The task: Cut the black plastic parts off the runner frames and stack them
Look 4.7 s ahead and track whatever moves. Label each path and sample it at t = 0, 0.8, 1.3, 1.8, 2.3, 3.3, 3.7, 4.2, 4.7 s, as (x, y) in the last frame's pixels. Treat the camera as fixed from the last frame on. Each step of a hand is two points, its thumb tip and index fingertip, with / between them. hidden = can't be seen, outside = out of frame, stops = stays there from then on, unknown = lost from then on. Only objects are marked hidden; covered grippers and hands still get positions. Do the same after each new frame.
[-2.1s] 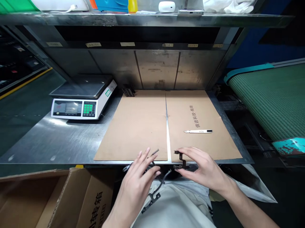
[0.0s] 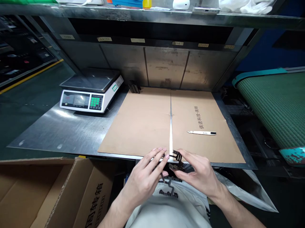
black plastic runner frame: (163, 174) (166, 173) (166, 173) (156, 159) (169, 153) (166, 160) (167, 160) (207, 184) hidden
stack of black plastic parts: (178, 161) (175, 161) (177, 159) (182, 160) (178, 161) (176, 168) (171, 170) (242, 199) (204, 176)
left hand: (162, 170)/(170, 156) (160, 169)/(168, 155) (160, 168)/(164, 154) (153, 154)/(155, 141) (167, 149)/(170, 137) (163, 155)/(168, 143) (163, 157)/(168, 146) (208, 184)/(212, 176) (255, 189)/(248, 186)
right hand: (179, 167)/(176, 153) (174, 165)/(170, 157) (175, 166)/(172, 156) (182, 167)/(177, 150) (178, 170)/(172, 154) (179, 176)/(170, 164) (177, 176)/(167, 168) (235, 204)/(233, 189) unknown

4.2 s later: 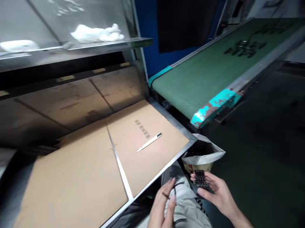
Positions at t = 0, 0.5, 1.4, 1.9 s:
stack of black plastic parts: (201, 179) (167, 191) (88, 220) outside
left hand: (171, 198)/(173, 183) (207, 157)/(205, 157) (83, 227)/(85, 206) unknown

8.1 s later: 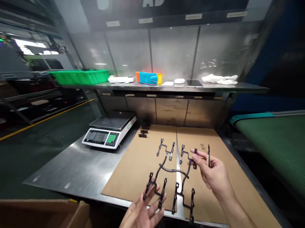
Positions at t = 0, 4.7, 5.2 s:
slim metal utility knife: (209, 157) (193, 128) (186, 136)
right hand: (193, 155)/(191, 151) (177, 126)/(176, 128) unknown

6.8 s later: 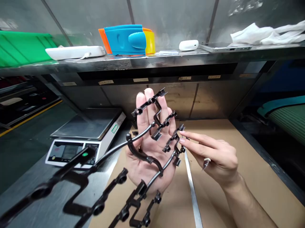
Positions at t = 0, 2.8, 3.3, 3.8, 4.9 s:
slim metal utility knife: (206, 163) (203, 149) (200, 149) (199, 148) (243, 212)
black plastic runner frame: (143, 158) (173, 177) (170, 176) (170, 173) (249, 220)
right hand: (194, 147)/(181, 142) (193, 157)/(203, 156) (191, 157)/(200, 158) (191, 155)/(200, 157) (271, 206)/(242, 194)

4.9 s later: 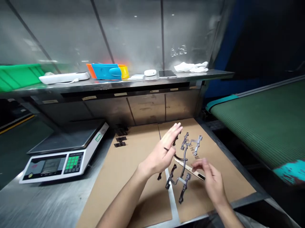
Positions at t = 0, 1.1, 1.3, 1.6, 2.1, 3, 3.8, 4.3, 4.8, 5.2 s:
slim metal utility knife: (191, 169) (189, 177) stops
black plastic runner frame: (180, 161) (163, 198) (161, 198) (163, 208) (165, 218) (166, 215) outside outside outside outside
stack of black plastic parts: hidden hidden hidden hidden hidden hidden (190, 200) (188, 203) (190, 207) (189, 213)
left hand: (175, 146)/(184, 127) (166, 195)/(169, 178) (167, 197)/(171, 182) (166, 205)/(172, 189) (165, 210)/(172, 194) (166, 205)/(171, 189) outside/(182, 216) outside outside outside
right hand: (201, 159)/(191, 160) (181, 218)/(168, 197) (184, 220)/(168, 201) outside/(172, 210) outside/(173, 215) outside/(179, 204) (193, 211)/(180, 191) (191, 213)/(177, 193) (193, 214)/(179, 200) (193, 222)/(178, 205)

